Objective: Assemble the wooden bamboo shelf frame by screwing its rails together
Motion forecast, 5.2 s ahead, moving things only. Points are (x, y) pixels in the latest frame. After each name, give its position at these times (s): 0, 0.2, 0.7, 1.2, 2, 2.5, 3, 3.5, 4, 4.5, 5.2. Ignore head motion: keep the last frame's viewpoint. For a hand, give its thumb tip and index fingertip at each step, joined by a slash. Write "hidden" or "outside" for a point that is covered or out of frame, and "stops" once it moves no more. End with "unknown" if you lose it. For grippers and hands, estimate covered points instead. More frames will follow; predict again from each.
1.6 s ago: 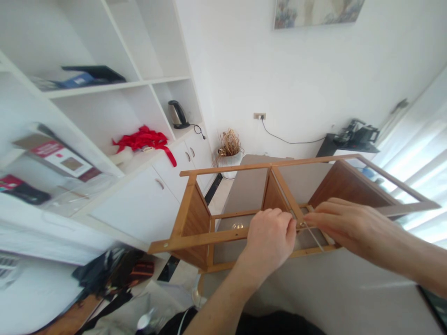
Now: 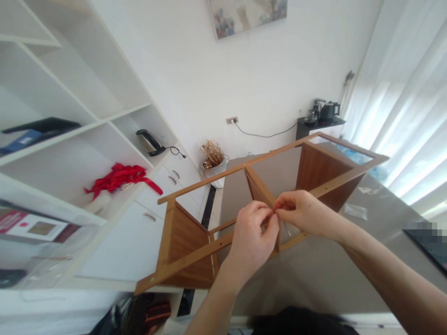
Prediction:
small silver hex key: (285, 226) (289, 229) (281, 217) (284, 213) (290, 208) (277, 237) (278, 207) (289, 231) (283, 219) (278, 209) (278, 205)
left hand: (275, 216)/(279, 220) (284, 221)/(282, 222) (279, 218)/(281, 224) (278, 207)/(281, 204) (283, 210)/(288, 210) (261, 205)/(267, 202) (257, 208)/(260, 209) (271, 208)/(276, 213) (270, 218)/(271, 225) (274, 199)/(280, 201) (295, 223)/(287, 232)
right hand: (280, 214)/(278, 218) (282, 213)/(279, 218) (283, 210)/(291, 222) (278, 193)/(269, 202) (303, 210)/(295, 210) (279, 233)/(284, 241) (275, 195)/(279, 202) (284, 212)/(293, 223) (274, 209)/(288, 222) (284, 205)/(282, 212) (283, 210)/(287, 221)

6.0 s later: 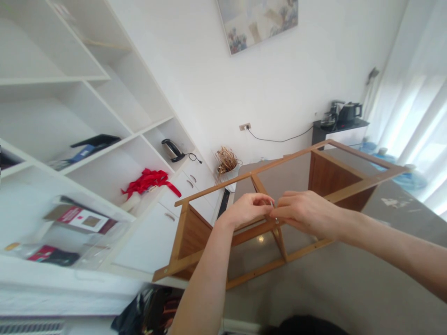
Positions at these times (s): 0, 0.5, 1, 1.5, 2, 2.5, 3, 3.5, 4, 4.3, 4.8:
small silver hex key: (275, 211) (289, 219) (306, 229) (308, 230) (271, 216) (299, 213) (275, 222) (278, 217) (298, 222) (275, 220) (278, 215)
left hand: (272, 212)/(278, 208) (263, 218)/(267, 223) (295, 224)/(282, 234) (287, 230)/(283, 238) (266, 210)/(271, 213) (290, 215)/(298, 219) (266, 232)/(277, 229) (273, 210)/(282, 207) (288, 224)/(296, 222) (270, 232)/(279, 227) (270, 213)/(275, 214)
right hand: (281, 218)/(284, 225) (278, 218)/(280, 224) (282, 221)/(281, 232) (281, 221)/(280, 231) (280, 219)/(285, 226) (301, 201)/(306, 210) (298, 198)/(298, 204) (300, 195)/(299, 202) (299, 195)/(300, 202) (299, 196)/(298, 201) (300, 194)/(303, 203)

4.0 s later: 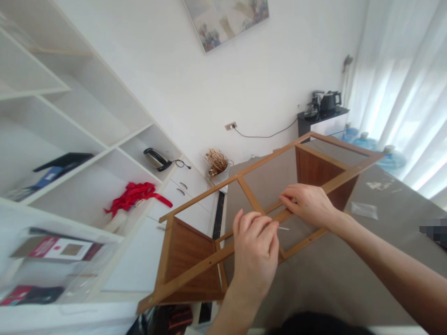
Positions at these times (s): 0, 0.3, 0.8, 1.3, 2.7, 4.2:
small silver hex key: (282, 228) (260, 228) (262, 222) (285, 220) (256, 213) (274, 245)
left hand: (272, 231)/(281, 228) (255, 243)/(264, 236) (254, 222)/(260, 221) (274, 223)/(283, 222) (262, 219)/(263, 218) (271, 227)/(265, 233)
right hand: (284, 197)/(286, 203) (284, 197)/(284, 202) (285, 195)/(288, 203) (286, 195)/(295, 206) (275, 205)/(288, 216) (283, 204)/(292, 215)

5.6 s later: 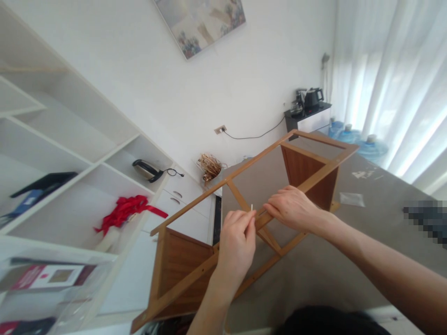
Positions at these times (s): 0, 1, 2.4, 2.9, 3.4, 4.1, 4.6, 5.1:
small silver hex key: (252, 209) (248, 226) (246, 234) (246, 233) (254, 237) (265, 242) (251, 234) (245, 220)
left hand: (252, 219)/(258, 213) (241, 228)/(246, 229) (252, 245)/(254, 247) (238, 241)/(244, 238) (250, 232)/(250, 233) (259, 242)/(263, 239) (246, 236)/(253, 230) (253, 230)/(257, 223)
right hand: (267, 205)/(276, 213) (268, 201)/(270, 206) (269, 201)/(268, 208) (270, 203)/(274, 210) (269, 205)/(276, 211) (269, 205)/(273, 208) (271, 207)/(279, 210) (272, 208)/(280, 212)

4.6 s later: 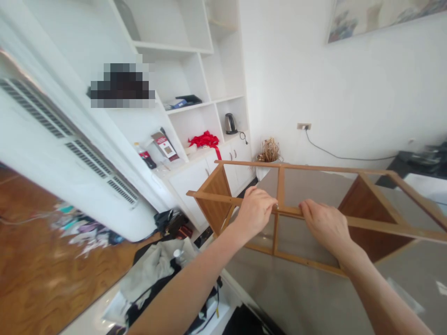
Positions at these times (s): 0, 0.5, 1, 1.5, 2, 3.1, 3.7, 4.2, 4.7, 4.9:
small silver hex key: (276, 207) (279, 195) (279, 210) (283, 204) (288, 198) (277, 208) (285, 210) (291, 212) (290, 207) (290, 204)
left hand: (272, 204)/(279, 206) (279, 205)/(285, 205) (278, 211)/(284, 211) (275, 205)/(276, 212) (282, 205)/(285, 210) (276, 207)/(279, 208) (280, 205)/(277, 210) (281, 209)/(283, 217) (272, 209)/(281, 208) (274, 207)/(278, 211)

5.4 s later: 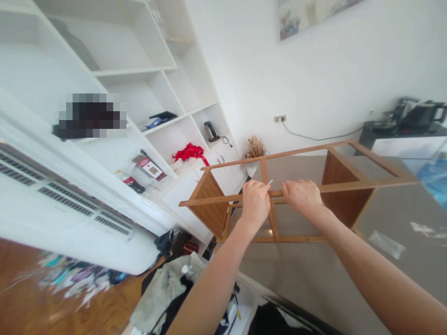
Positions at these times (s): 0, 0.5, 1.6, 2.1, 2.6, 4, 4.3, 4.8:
small silver hex key: (270, 183) (262, 194) (261, 182) (274, 195) (265, 193) (272, 195) (261, 193) (262, 192)
left hand: (265, 190)/(271, 189) (266, 200)/(268, 199) (262, 190)/(266, 190) (266, 194)/(271, 194) (262, 194)/(268, 195) (270, 196)/(270, 196) (258, 194)/(264, 193) (259, 193)/(260, 196)
right hand: (286, 187)/(290, 194) (286, 187)/(290, 195) (284, 186)/(288, 195) (292, 185)/(288, 187) stops

